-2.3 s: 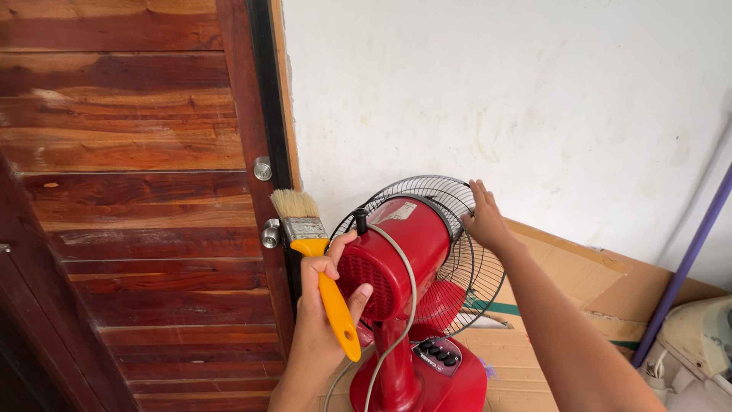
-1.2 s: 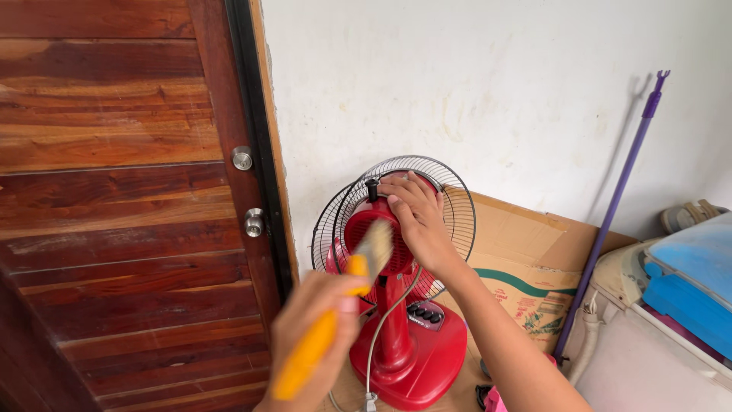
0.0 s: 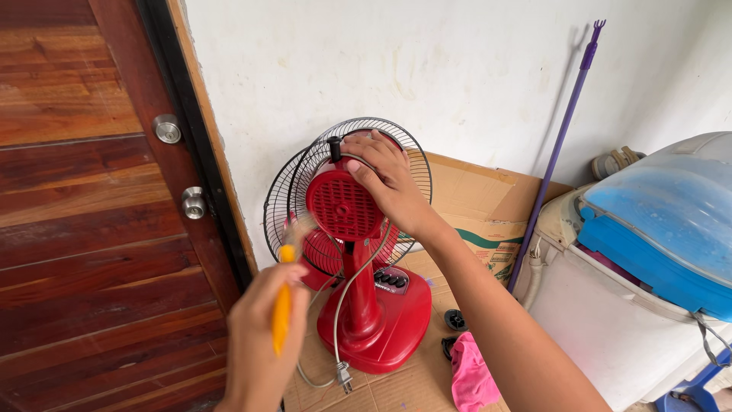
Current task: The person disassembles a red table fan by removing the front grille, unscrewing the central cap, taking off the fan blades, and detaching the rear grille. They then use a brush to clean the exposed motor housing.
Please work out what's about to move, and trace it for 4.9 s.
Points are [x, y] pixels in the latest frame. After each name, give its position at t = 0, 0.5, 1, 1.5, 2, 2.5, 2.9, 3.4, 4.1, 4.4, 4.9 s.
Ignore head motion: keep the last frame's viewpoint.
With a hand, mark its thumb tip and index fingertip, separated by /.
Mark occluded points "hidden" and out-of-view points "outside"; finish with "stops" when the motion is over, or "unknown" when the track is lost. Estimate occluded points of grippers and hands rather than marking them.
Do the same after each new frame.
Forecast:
yellow-handled paintbrush: [286, 280] [285, 291] [298, 279] [321, 280] [326, 262] [298, 267] [308, 258] [306, 260] [300, 246] [312, 247] [290, 242]
left hand: [299, 281]/[302, 269] [299, 283]/[306, 271] [316, 278]/[326, 269] [333, 266]/[344, 264] [332, 263]/[345, 257] [310, 272]/[314, 258] [322, 263]/[326, 244] [315, 254]/[333, 251] [308, 238]/[332, 236] [325, 236]/[344, 240] [304, 219]/[327, 231]
right hand: [354, 169]/[344, 152] [357, 165]/[348, 151] [363, 154]/[350, 141] [370, 146]/[350, 143] [371, 146]/[352, 140] [371, 147]/[353, 141] [372, 150]/[354, 145] [374, 151]/[355, 148] [378, 155]/[359, 151] [390, 166]/[357, 147] [388, 172]/[369, 144]

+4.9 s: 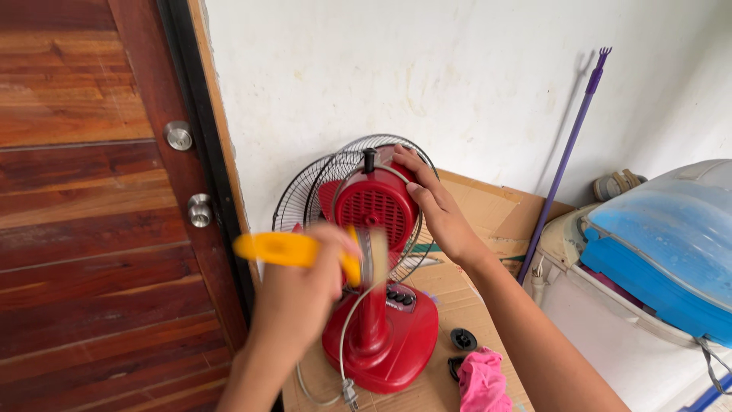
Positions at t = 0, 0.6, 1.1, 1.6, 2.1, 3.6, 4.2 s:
yellow-handled paintbrush: [317, 254] [269, 132] [264, 141] [273, 119] [295, 116] [379, 309] [365, 316]
grey power cord with plug: [366, 293] [366, 293] [366, 293] [366, 293] [366, 293] [401, 237] [399, 245]
left hand: [332, 230]/[354, 244] [293, 118]/[318, 127] [271, 128]/[295, 135] [279, 96]/[302, 126] [302, 97]/[316, 131] [380, 342]/[390, 317] [397, 331]/[384, 329]
right hand: [412, 186]/[392, 157] [387, 179]/[383, 143] [390, 178]/[377, 144] [389, 181]/[373, 152] [384, 188]/[371, 154] [367, 309]/[387, 261] [362, 308]/[369, 267]

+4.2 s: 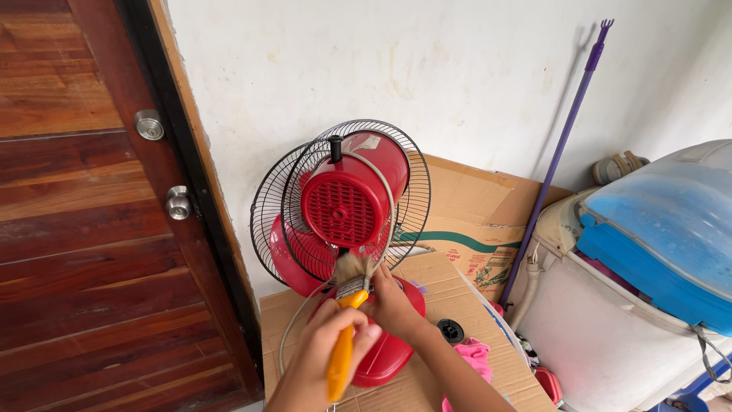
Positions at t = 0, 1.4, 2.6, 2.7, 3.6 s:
yellow-handled paintbrush: [347, 316] [346, 303] [308, 342] [313, 354] [321, 357]
grey power cord with plug: [389, 238] [385, 242] [416, 271] [408, 276] [400, 280]
left hand: [379, 332]/[366, 329] [360, 302]/[359, 299] [316, 326]/[326, 339] [321, 342]/[329, 353] [323, 339]/[333, 346]
right hand: [352, 303]/[358, 262] [355, 299]/[365, 256] [401, 278]/[393, 284] [397, 286]/[388, 286] [394, 292]/[385, 291]

